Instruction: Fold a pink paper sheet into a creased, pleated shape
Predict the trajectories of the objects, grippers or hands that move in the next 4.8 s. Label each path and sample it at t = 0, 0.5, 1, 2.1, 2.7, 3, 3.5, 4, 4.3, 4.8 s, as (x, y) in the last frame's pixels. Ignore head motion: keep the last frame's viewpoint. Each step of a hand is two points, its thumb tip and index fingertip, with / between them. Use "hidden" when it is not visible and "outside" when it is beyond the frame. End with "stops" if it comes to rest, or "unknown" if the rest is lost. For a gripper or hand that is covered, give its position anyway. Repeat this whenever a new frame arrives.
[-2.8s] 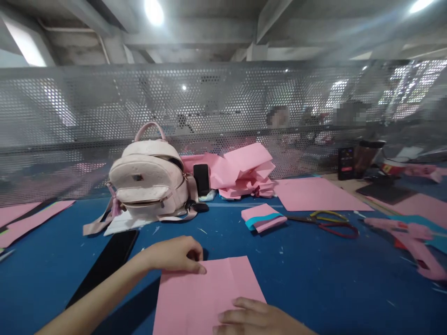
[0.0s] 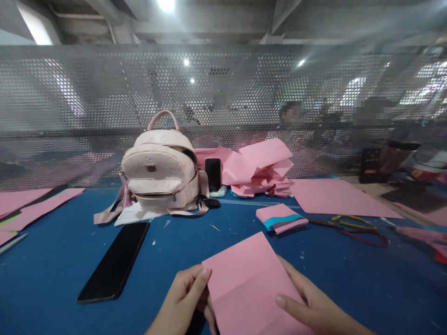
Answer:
left hand: (213, 265)/(220, 288) (219, 274)/(229, 286) (218, 274)/(228, 289) (214, 267)/(221, 289) (214, 267)/(219, 290) (214, 267)/(216, 291) (210, 261)/(209, 287) (213, 265)/(213, 291) (212, 267)/(213, 295) (213, 268)/(219, 293)
right hand: (274, 290)/(258, 249) (273, 290)/(258, 248) (272, 291)/(259, 248) (272, 290)/(247, 271) (272, 292)/(247, 274) (273, 279)/(247, 269) (274, 274)/(263, 280) (274, 273)/(264, 276) (270, 276)/(287, 286) (272, 278)/(289, 287)

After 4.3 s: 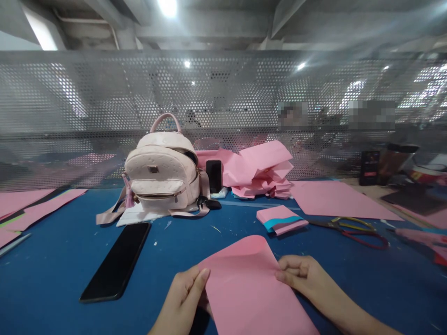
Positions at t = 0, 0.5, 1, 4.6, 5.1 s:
left hand: (214, 267)/(214, 294) (215, 268)/(220, 292) (215, 269)/(226, 289) (224, 278)/(223, 306) (225, 282)/(226, 311)
right hand: (271, 276)/(287, 286) (272, 277)/(290, 287) (272, 279)/(291, 288) (276, 265)/(287, 276) (276, 265)/(283, 275)

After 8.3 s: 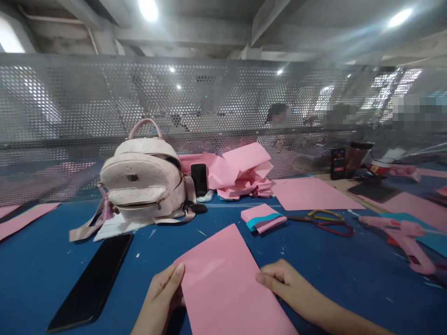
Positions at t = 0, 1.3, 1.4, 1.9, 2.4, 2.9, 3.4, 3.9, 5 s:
creased pink paper sheet: (228, 290) (234, 285) (235, 283) (234, 282) (229, 279) (228, 278) (227, 278) (224, 272) (222, 271)
left hand: (189, 263)/(199, 267) (190, 264)/(201, 279) (197, 274)/(204, 296) (204, 283)/(204, 311) (199, 276)/(200, 306) (197, 274)/(200, 301) (195, 272)/(195, 300) (192, 268)/(194, 292) (188, 265)/(186, 290)
right hand: (253, 273)/(280, 284) (255, 270)/(277, 285) (258, 266)/(275, 283) (261, 268)/(277, 287) (263, 270)/(286, 299) (261, 274)/(287, 307) (261, 277)/(289, 309) (262, 280)/(285, 309) (263, 278)/(283, 302)

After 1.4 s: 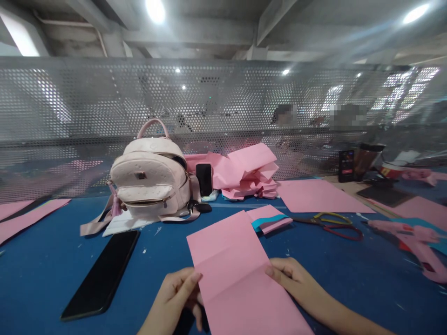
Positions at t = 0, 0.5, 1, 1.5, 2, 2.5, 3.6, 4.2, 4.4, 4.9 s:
creased pink paper sheet: (240, 282) (239, 281) (234, 277) (234, 277) (232, 276) (229, 271) (227, 269) (226, 269) (225, 268) (229, 273)
left hand: (203, 271)/(209, 293) (210, 280)/(209, 307) (205, 273)/(205, 302) (203, 271)/(206, 298) (201, 269)/(200, 296) (198, 265)/(200, 288) (194, 262)/(192, 286) (194, 261)/(192, 283) (193, 261)/(191, 283) (201, 267)/(202, 292)
right hand: (263, 265)/(280, 284) (266, 267)/(282, 287) (269, 269)/(291, 300) (266, 274)/(293, 307) (266, 276)/(294, 309) (267, 279)/(290, 310) (268, 278)/(288, 302) (268, 280)/(292, 305) (272, 282)/(292, 305) (278, 275)/(286, 318)

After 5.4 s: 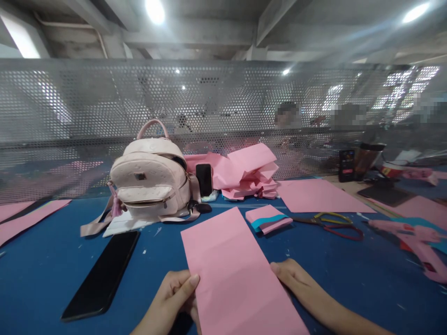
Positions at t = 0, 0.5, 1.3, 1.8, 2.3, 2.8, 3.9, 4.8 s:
creased pink paper sheet: (235, 277) (240, 284) (244, 295) (245, 296) (240, 302) (238, 305) outside (256, 328)
left hand: (203, 275)/(206, 303) (213, 285)/(211, 321) (218, 295)/outside (218, 299)/(197, 333) (219, 297)/(217, 323) (216, 289)/(216, 319) (228, 310)/(231, 279) (188, 311)/(207, 313)
right hand: (269, 263)/(286, 297) (266, 271)/(276, 290) (267, 260)/(276, 284) (266, 258)/(275, 282) (262, 270)/(269, 288) (261, 275)/(256, 286) (250, 285)/(228, 269) (219, 274)/(208, 270)

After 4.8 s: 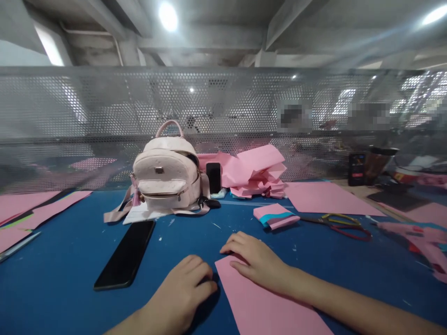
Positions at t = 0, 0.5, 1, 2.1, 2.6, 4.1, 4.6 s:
creased pink paper sheet: (265, 305) (247, 277) (249, 278) (248, 277) (249, 277) (249, 281) (250, 282)
left hand: (206, 285)/(222, 289) (213, 283)/(218, 276) (211, 277)/(218, 271) (211, 285)/(223, 267) (207, 274)/(222, 267) (193, 272)/(218, 263) (192, 273)/(219, 261)
right hand: (231, 259)/(221, 256) (225, 253)/(225, 256) (225, 251)/(225, 255) (225, 254)/(224, 257) (224, 255)/(221, 258) (217, 255)/(221, 258) (217, 256)/(221, 257)

